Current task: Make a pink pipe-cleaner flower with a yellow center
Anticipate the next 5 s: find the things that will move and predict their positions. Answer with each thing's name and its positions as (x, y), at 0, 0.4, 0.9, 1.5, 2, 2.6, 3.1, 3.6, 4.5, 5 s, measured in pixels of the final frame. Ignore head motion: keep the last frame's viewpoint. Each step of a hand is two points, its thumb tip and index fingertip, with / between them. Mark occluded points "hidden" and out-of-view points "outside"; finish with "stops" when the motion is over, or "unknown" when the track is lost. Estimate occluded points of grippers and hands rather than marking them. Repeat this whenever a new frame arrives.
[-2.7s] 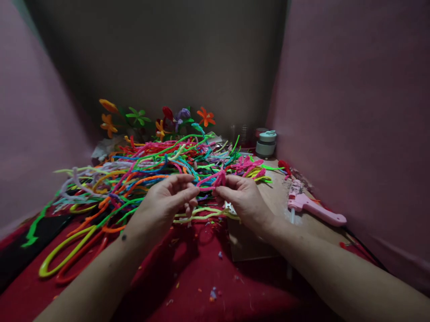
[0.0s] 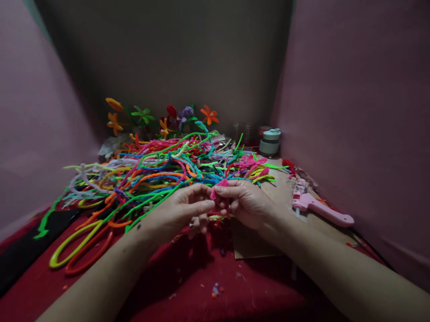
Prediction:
left hand: (215, 202)/(217, 198) (214, 198)/(207, 211) (216, 198)/(211, 212) (217, 202)/(213, 210) (210, 192)/(207, 198) (213, 194)/(208, 199) (216, 198)/(208, 204) (215, 197)/(209, 204) (214, 193)/(210, 197) (212, 192)/(210, 193)
right hand: (215, 191)/(219, 197) (215, 191)/(218, 196) (217, 184)/(218, 195) (218, 188)/(218, 197) (214, 193)/(210, 196) (218, 184)/(224, 183) (217, 187)/(221, 184) (214, 196)/(212, 200) (212, 187)/(214, 197) (215, 187)/(217, 188)

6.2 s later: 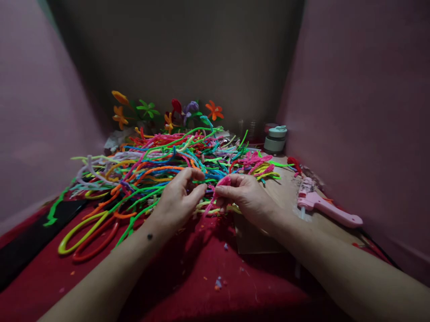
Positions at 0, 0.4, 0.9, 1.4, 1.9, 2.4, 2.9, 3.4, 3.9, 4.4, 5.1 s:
left hand: (209, 186)/(208, 183) (218, 197)/(217, 202) (217, 204)/(219, 208) (225, 200)/(225, 185) (228, 197)/(221, 202) (225, 199)/(218, 207) (222, 193)/(216, 200) (220, 193)/(217, 197) (221, 195)/(219, 201) (221, 201)/(218, 205) (221, 197)/(216, 206)
right hand: (214, 189)/(219, 193) (219, 183)/(223, 190) (220, 180)/(224, 188) (218, 184)/(224, 191) (222, 183)/(229, 191) (221, 184)/(228, 195) (218, 190)/(216, 191) (221, 189)/(217, 193) (224, 193)/(217, 195) (220, 185)/(218, 191) (214, 188)/(215, 193)

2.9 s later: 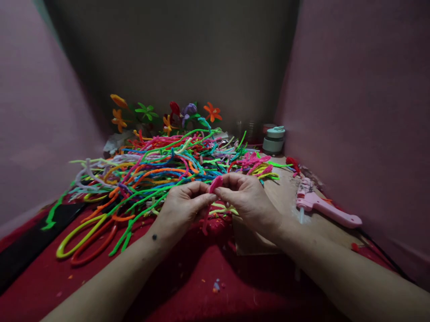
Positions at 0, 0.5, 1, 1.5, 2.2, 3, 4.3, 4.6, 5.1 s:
left hand: (219, 195)/(213, 201) (217, 195)/(214, 199) (219, 197)/(217, 202) (219, 203)/(216, 207) (219, 199)/(214, 207) (213, 200)/(222, 194) (214, 191)/(215, 198) (216, 192)/(216, 195) (212, 190)/(213, 189)
right hand: (215, 192)/(213, 193) (218, 190)/(214, 194) (222, 194)/(215, 197) (217, 187)/(216, 192) (211, 190)/(212, 195) (218, 180)/(220, 185) (216, 186)/(218, 191) (220, 190)/(221, 191) (208, 200)/(213, 210)

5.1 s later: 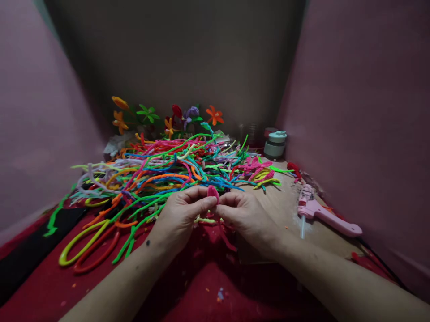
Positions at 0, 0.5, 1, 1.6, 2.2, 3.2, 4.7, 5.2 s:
pink pipe-cleaner petal with stem: (214, 200) (217, 214) (216, 214) (217, 208) (217, 214) (214, 223) (222, 206) (220, 208)
left hand: (216, 199)/(218, 198) (219, 204)/(221, 208) (215, 194)/(214, 206) (216, 197)/(217, 195) (217, 202)/(217, 205) (218, 204)/(214, 211) (215, 203)/(216, 205) (212, 204)/(215, 210)
right hand: (213, 209)/(217, 219) (215, 216)/(219, 223) (214, 215)/(220, 223) (214, 207)/(219, 215) (213, 212)/(219, 214) (212, 220)/(217, 223) (218, 202)/(225, 208) (216, 209)/(224, 216)

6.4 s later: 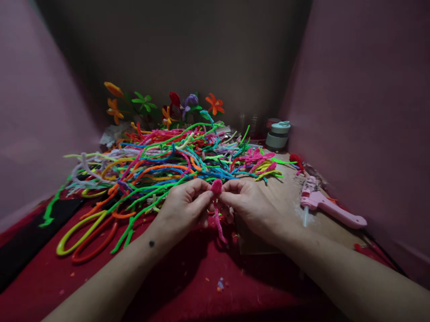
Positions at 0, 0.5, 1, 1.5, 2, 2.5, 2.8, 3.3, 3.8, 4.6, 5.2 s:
pink pipe-cleaner petal with stem: (216, 198) (221, 195) (219, 196) (218, 200) (217, 209) (221, 199) (221, 190) (225, 187) (224, 191) (227, 183) (230, 182)
left hand: (219, 192)/(214, 200) (218, 198)/(221, 201) (216, 192)/(216, 197) (217, 190)/(219, 191) (221, 199)/(223, 200) (214, 185)/(216, 191) (220, 189)/(219, 188) (229, 204)/(226, 217) (226, 187)/(223, 184) (231, 182)/(228, 172) (227, 194)/(233, 194)
right hand: (219, 199)/(224, 201) (224, 197)/(222, 198) (223, 197)/(224, 201) (216, 199)/(224, 209) (212, 206)/(223, 217) (215, 192)/(221, 200) (218, 185)/(220, 194) (221, 182)/(226, 190) (222, 184)/(223, 191) (229, 174)/(229, 179) (225, 182)/(230, 188)

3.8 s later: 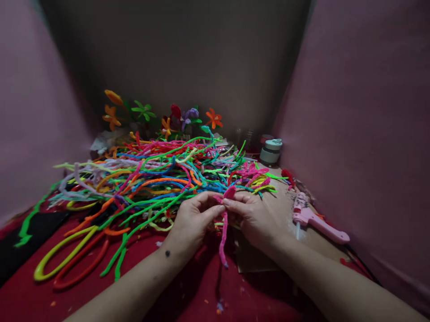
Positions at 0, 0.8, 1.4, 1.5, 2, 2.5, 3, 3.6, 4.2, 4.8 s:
pink pipe-cleaner petal with stem: (226, 209) (227, 201) (230, 199) (230, 199) (230, 199) (224, 205) (227, 209) (229, 198) (229, 199) (221, 206)
left hand: (228, 206)/(224, 201) (232, 201)/(228, 189) (228, 212)/(233, 211) (226, 206)/(230, 204) (226, 207)/(221, 216) (214, 188)/(222, 197) (226, 208)/(231, 219) (226, 215)/(222, 224) (229, 213)/(218, 226) (248, 168)/(238, 171)
right hand: (224, 202)/(224, 209) (230, 193)/(230, 196) (226, 200)/(230, 206) (227, 195)/(228, 202) (229, 199)/(225, 205) (229, 196)/(230, 201) (230, 199)/(229, 204) (227, 200)/(225, 205) (227, 203)/(224, 210) (218, 211)/(221, 218)

